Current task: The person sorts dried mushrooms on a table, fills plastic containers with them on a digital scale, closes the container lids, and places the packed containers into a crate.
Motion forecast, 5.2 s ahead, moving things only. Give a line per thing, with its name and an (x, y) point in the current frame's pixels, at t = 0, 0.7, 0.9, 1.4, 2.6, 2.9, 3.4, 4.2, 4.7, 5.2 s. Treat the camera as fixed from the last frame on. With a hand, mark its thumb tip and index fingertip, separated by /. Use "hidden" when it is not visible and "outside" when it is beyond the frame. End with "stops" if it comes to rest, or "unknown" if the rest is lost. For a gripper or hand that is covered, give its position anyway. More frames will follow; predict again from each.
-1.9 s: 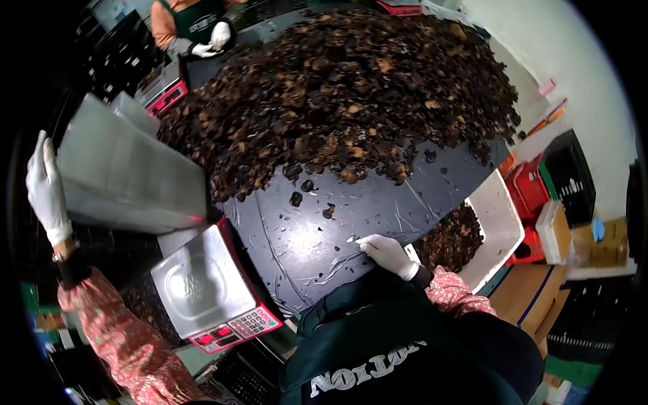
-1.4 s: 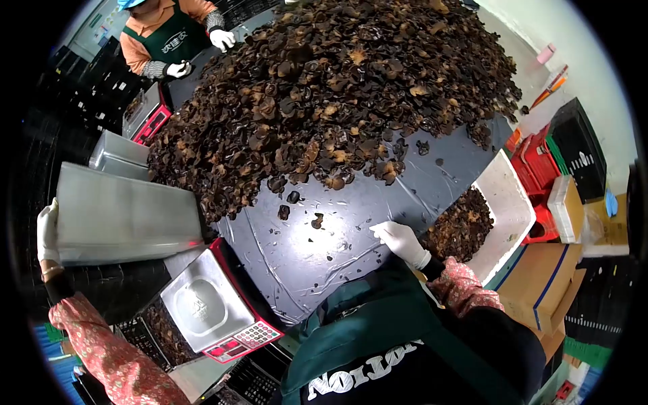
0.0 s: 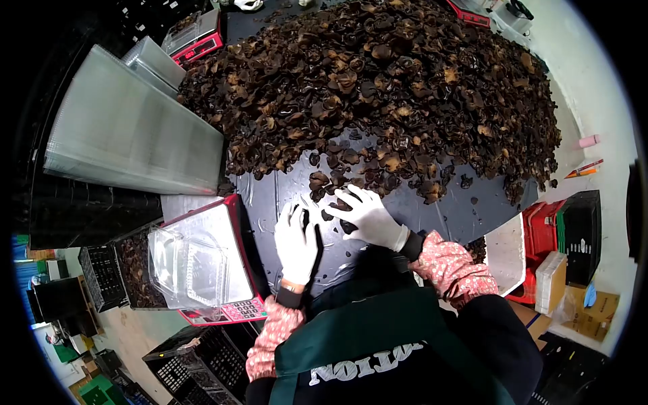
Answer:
left hand: (310, 224)/(299, 208) (325, 222)/(318, 205) (326, 223)/(321, 207) (363, 207)/(358, 183) (335, 200)/(335, 186) (347, 203)/(344, 195) (311, 229)/(308, 224) (351, 180)/(348, 178) (447, 246)/(461, 224) (314, 218)/(305, 207)
right hand: (347, 227)/(330, 208) (344, 156)/(344, 153) (401, 195)/(397, 194) (447, 224)/(452, 212) (412, 197)/(412, 195) (463, 244)/(466, 237) (364, 193)/(366, 188) (459, 247)/(462, 244) (499, 235)/(503, 225) (405, 163)/(422, 131)

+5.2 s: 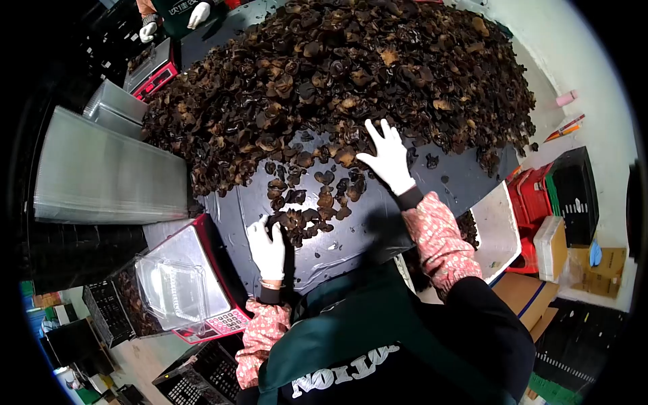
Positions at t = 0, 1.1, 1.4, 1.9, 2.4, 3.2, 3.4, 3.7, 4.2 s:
handful of dried mushrooms: hidden hidden hidden (317, 196) (317, 196) (289, 174) (207, 235) (190, 263) (170, 301)
small bunch of dried mushrooms: hidden hidden hidden hidden (283, 223) (227, 278) (167, 314) (168, 304) (173, 295)
left hand: (275, 225)/(265, 216) (303, 204)/(291, 184) (305, 223)/(293, 207) (303, 218)/(291, 199) (302, 238)/(280, 215) (222, 275)/(218, 269) (167, 320)/(161, 315) (172, 315)/(162, 309) (173, 312)/(168, 302)
right hand: (359, 155)/(368, 118) (303, 201)/(293, 188) (347, 117)/(344, 97) (339, 191)/(340, 186) (326, 226)/(311, 186) (293, 167)/(292, 164) (206, 231)/(205, 226) (166, 303)/(163, 296) (188, 287)/(173, 276)

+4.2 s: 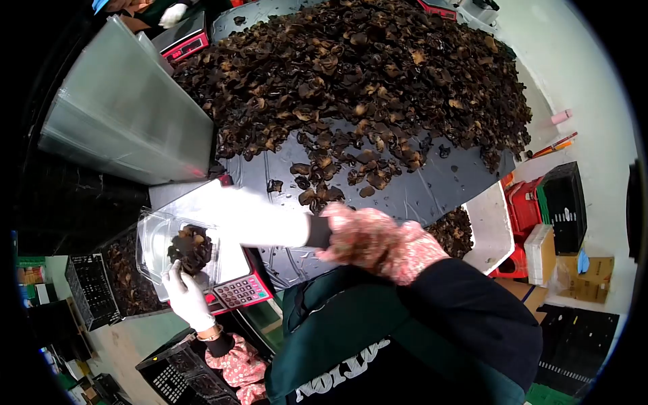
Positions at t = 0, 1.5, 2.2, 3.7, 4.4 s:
handful of dried mushrooms: hidden (239, 193) (178, 286) hidden hidden
left hand: (181, 274)/(176, 262) (216, 269)/(200, 265) (164, 299)/(154, 300) (312, 198)/(304, 186) (274, 197)/(264, 180)
right hand: (218, 231)/(203, 216) (225, 194)/(222, 190) (185, 281)/(170, 285) (422, 204)/(422, 191) (312, 175)/(311, 170)

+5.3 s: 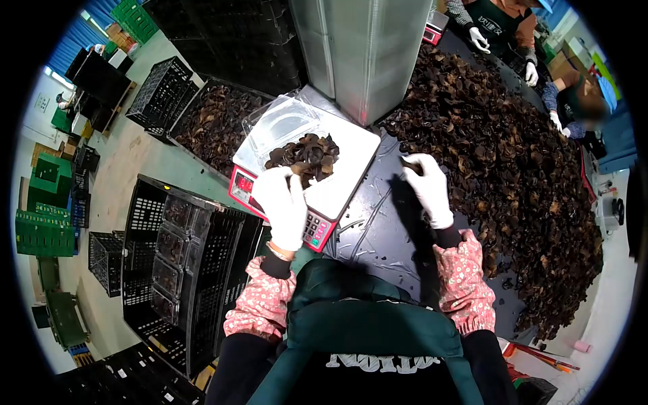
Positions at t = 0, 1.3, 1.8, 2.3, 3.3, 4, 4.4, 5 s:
few dried mushroom pieces: (410, 166) (418, 212) (413, 197) hidden hidden hidden hidden hidden
left hand: (297, 178)/(292, 171) (340, 207)/(341, 191) (363, 231)/(366, 223) (286, 215)/(293, 205) (379, 236)/(384, 231) (326, 226)/(333, 218) (233, 158)/(237, 152) (248, 136)/(231, 123)
right hand: (407, 171)/(408, 161) (419, 203)/(411, 189) (423, 202)/(413, 191) (337, 144)/(323, 131) (440, 223)/(441, 216) (414, 199)/(410, 203) (406, 197)/(410, 186) (337, 168)/(343, 166)

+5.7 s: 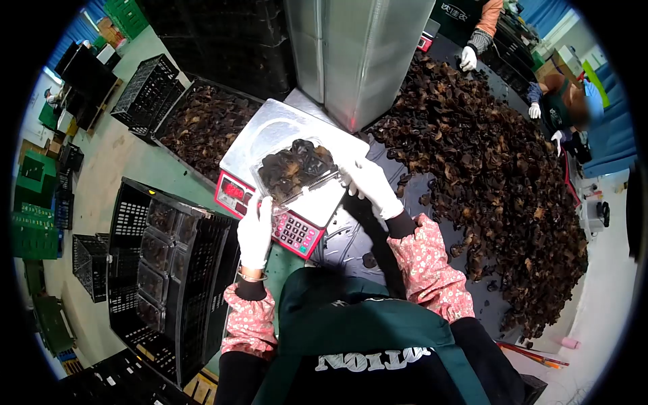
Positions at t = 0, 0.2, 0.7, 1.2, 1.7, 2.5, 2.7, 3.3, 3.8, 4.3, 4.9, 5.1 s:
clear plastic clamshell container: (297, 172) (298, 172) (300, 175) (302, 173) (227, 244) (175, 303) hidden hidden hidden hidden hidden hidden
clear plastic clamshell container: hidden hidden hidden hidden hidden hidden hidden hidden outside (283, 107) (297, 166) (297, 166)
left hand: (266, 202)/(252, 189) (271, 203)/(273, 190) (265, 204)/(262, 187) (268, 269)/(275, 262) (204, 267)/(197, 256) (189, 313)/(190, 321) (147, 271)/(152, 275) outside outside (270, 161)/(269, 155) (404, 231)/(409, 217) (418, 226)/(424, 207)
right hand: (350, 159)/(343, 169) (342, 170)/(340, 187) (345, 186)/(340, 195) (376, 147)/(368, 146) (270, 224)/(266, 213) (369, 202)/(358, 202) (409, 232)/(397, 229) (432, 286)/(436, 280) (365, 267)/(363, 256) (446, 270)/(452, 261) (419, 237)/(426, 215) (430, 239)/(433, 230)

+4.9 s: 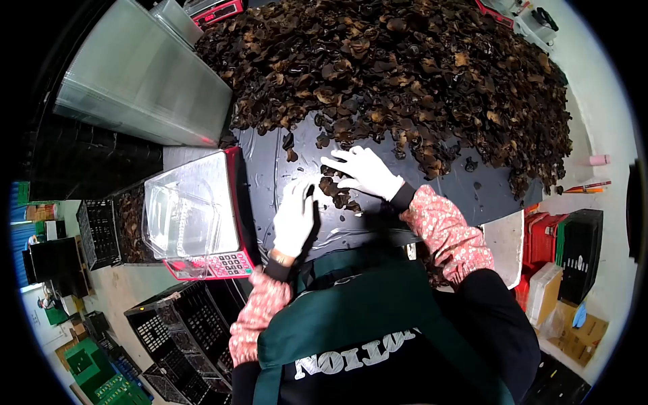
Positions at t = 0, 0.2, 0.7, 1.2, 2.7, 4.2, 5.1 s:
handful of dried mushrooms: hidden (353, 170) (388, 190) (381, 182) (346, 205) hidden (200, 225)
small bunch of dried mushrooms: (335, 192) (335, 192) (336, 200) (343, 203) (333, 220) (168, 247) (198, 247)
left hand: (307, 197)/(301, 181) (329, 174)/(320, 152) (329, 195)/(327, 182) (337, 209)/(332, 198) (331, 219)/(325, 214) (176, 239)/(165, 230) (353, 208)/(356, 200)
right hand: (337, 184)/(327, 158) (352, 174)/(347, 164) (384, 202)/(383, 179) (372, 173)/(374, 164) (346, 209)/(344, 201) (176, 236)/(170, 224) (445, 246)/(449, 238)

